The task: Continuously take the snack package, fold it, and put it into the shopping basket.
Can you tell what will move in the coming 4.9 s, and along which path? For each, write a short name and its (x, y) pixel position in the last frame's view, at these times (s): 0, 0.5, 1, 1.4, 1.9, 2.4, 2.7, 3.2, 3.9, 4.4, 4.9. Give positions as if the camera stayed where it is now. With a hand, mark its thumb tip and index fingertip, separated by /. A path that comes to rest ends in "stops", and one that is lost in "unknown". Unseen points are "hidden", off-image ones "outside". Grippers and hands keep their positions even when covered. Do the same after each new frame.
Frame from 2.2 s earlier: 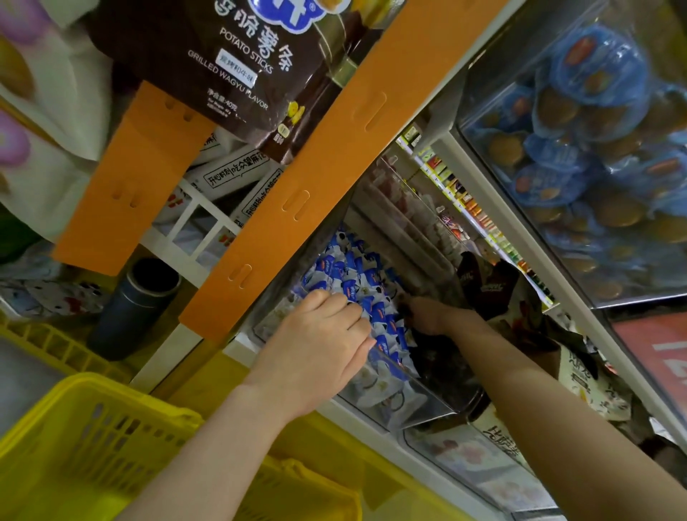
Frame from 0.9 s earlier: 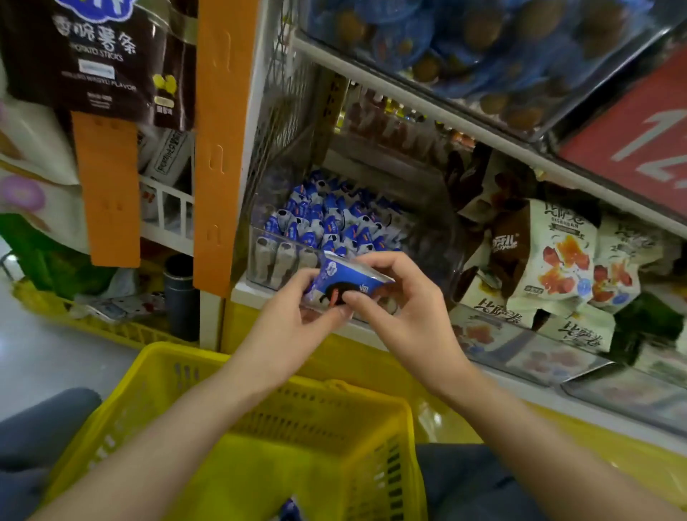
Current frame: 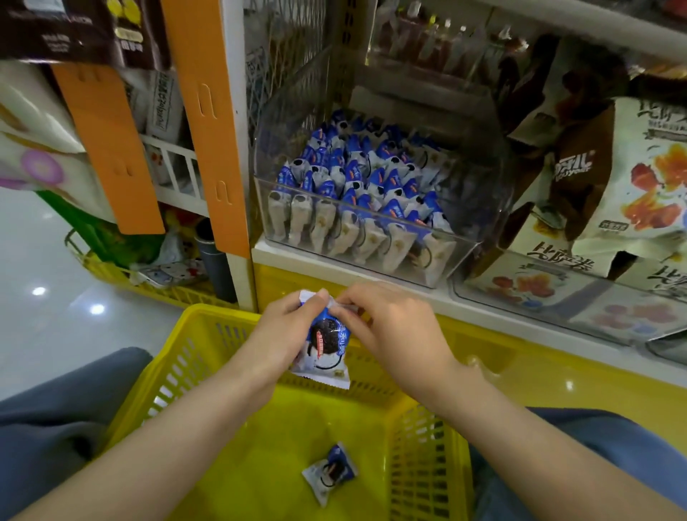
blue and white cookie packet: (324, 341) (340, 293) (325, 309) (327, 340) (338, 290) (318, 291) (338, 301) (333, 310) (323, 313) (333, 301) (327, 284)
left hand: (329, 288)/(340, 309) (310, 297)/(318, 299) (313, 274)/(315, 289) (323, 289)/(330, 301) (317, 293)/(309, 291) (316, 288)/(329, 286) (329, 291)/(342, 289) (333, 304)/(341, 289) (305, 289)/(322, 280) (322, 296)/(334, 273) (318, 274)/(327, 262)
right hand: (330, 305)/(336, 305) (370, 285)/(369, 287) (355, 288)/(348, 259) (329, 295)/(331, 300) (364, 267)/(363, 272) (322, 316)/(322, 310) (353, 278)/(337, 283) (334, 301)/(330, 287) (313, 314)/(315, 283) (322, 311)/(324, 272) (322, 312)/(334, 263)

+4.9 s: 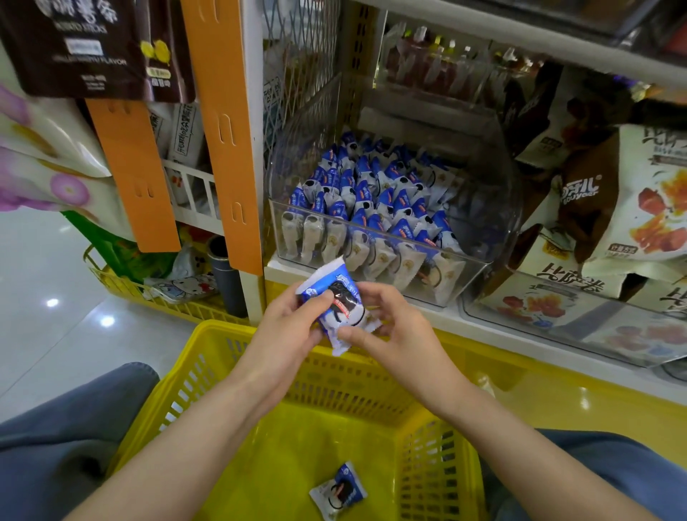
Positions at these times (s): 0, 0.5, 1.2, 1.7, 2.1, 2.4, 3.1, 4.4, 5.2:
blue and white cookie packet: (338, 304) (343, 306) (416, 186) (446, 171) (430, 182) hidden hidden hidden hidden
crumpled blue and white cookie packet: hidden hidden hidden hidden hidden hidden hidden (309, 297) (355, 332)
left hand: (329, 293)/(338, 282) (322, 273)/(340, 276) (347, 190)/(352, 182) (347, 215)/(347, 230) (348, 214)/(350, 227) (331, 209)/(334, 220) (329, 211)/(333, 221) (345, 291)/(340, 290) (353, 302)/(372, 308)
right hand: (333, 331)/(345, 284) (334, 331)/(337, 294) (418, 186)/(418, 179) (442, 173)/(459, 171) (425, 187)/(433, 192) (405, 144)/(402, 146) (347, 128)/(354, 141) (356, 286)/(357, 283) (376, 290)/(368, 292)

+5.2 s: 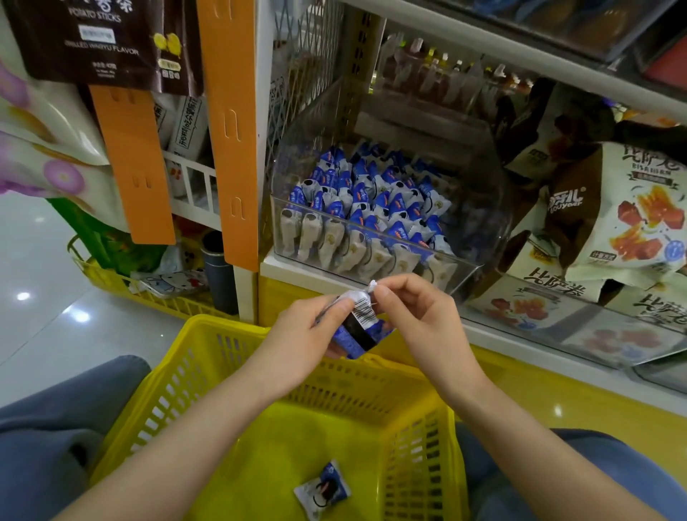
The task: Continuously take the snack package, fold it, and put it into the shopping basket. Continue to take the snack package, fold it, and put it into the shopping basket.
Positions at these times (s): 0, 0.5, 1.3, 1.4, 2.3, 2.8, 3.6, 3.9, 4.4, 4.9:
crumpled blue and white cookie packet: (357, 323) (378, 312) (394, 430) (392, 442) (316, 454) (311, 457) stops
blue and white cookie packet: hidden hidden hidden hidden hidden hidden hidden hidden (354, 147) (359, 128)
left hand: (350, 298)/(368, 305) (366, 324)/(357, 314) (393, 442)/(393, 426) (388, 454)/(389, 439) (301, 456)/(300, 444) (358, 359)/(356, 344) (327, 201)/(331, 198) (316, 208)/(321, 225) (319, 210)/(326, 225) (324, 209)/(346, 205)
right hand: (374, 287)/(366, 288) (376, 330)/(383, 301) (400, 397)/(408, 417) (411, 411)/(408, 420) (450, 416)/(445, 398) (435, 416)/(445, 399) (372, 146)/(374, 144) (362, 145)/(366, 149) (351, 149)/(356, 152) (371, 113)/(369, 112)

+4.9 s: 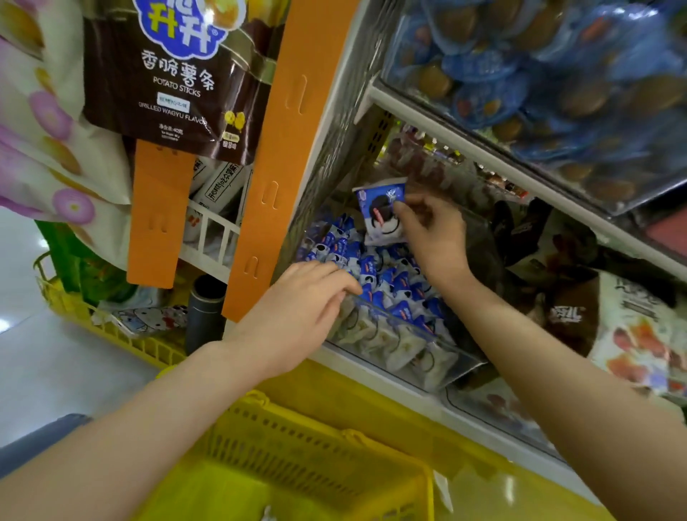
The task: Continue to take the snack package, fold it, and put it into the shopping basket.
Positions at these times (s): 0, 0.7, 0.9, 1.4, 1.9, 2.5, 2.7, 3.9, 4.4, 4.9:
blue and white cookie packet: (382, 212) (313, 415) (321, 415) (344, 423) (362, 389) (352, 427) (354, 426) (344, 382) (349, 402) (345, 403)
left hand: (347, 287)/(367, 285) (316, 365)/(321, 382) (326, 368)/(333, 384) (349, 376)/(354, 394) (361, 398)/(347, 377) (353, 385)/(359, 394) (348, 378)/(356, 393) (334, 382)/(339, 363) (358, 406)/(353, 357) (332, 388)/(350, 365)
right hand: (396, 201)/(394, 199) (327, 396)/(324, 388) (328, 393)/(329, 382) (352, 387)/(355, 391) (391, 361)/(390, 366) (353, 394)/(348, 394) (365, 380)/(361, 384) (370, 381)/(367, 375) (352, 391)/(349, 380) (347, 393)/(348, 375)

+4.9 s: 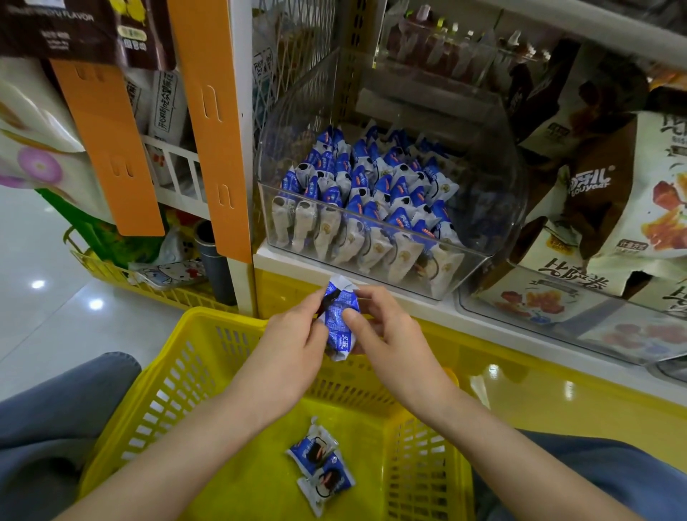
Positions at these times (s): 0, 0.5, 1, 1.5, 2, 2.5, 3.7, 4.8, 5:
blue and white cookie packet: (339, 318) (325, 313) (343, 289) (365, 270) (365, 104) (347, 120) hidden hidden hidden
blue and white cookie packet: hidden hidden hidden hidden hidden hidden (376, 122) (318, 294) (322, 311)
left hand: (324, 305)/(344, 281) (311, 289)/(341, 292) (341, 295)/(350, 284) (352, 267)/(365, 250) (328, 190)/(331, 190) (328, 192)/(329, 212) (330, 196)/(331, 210) (321, 265)/(321, 254) (320, 264)/(328, 272)
right hand: (339, 308)/(338, 290) (323, 323)/(330, 282) (329, 314)/(365, 256) (365, 287)/(361, 268) (370, 93)/(375, 115) (344, 120)/(356, 126) (384, 99)/(387, 113) (339, 262)/(334, 254) (334, 273)/(324, 278)

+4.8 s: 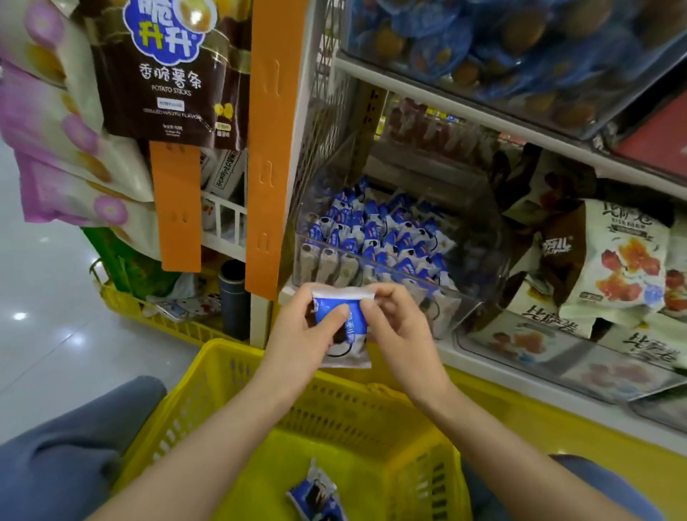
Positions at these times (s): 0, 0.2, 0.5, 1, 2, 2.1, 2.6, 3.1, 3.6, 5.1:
blue and white cookie packet: (343, 327) (344, 341) (345, 351) (355, 349) (364, 346) (362, 350) (346, 364) (362, 352) (363, 325) (371, 337)
left hand: (347, 302)/(348, 293) (345, 301)/(350, 308) (344, 305)/(354, 319) (365, 330)/(366, 321) (353, 313)/(361, 316) (352, 312)/(360, 313) (353, 311)/(351, 333) (361, 320)/(353, 325) (370, 332)/(370, 314) (377, 327)/(376, 307)
right hand: (361, 300)/(357, 294) (356, 309)/(348, 313) (355, 320)/(355, 321) (370, 315)/(364, 324) (343, 354)/(355, 330) (347, 345)/(357, 331) (358, 334)/(357, 339) (374, 323)/(371, 323) (376, 310)/(362, 313) (386, 305)/(355, 319)

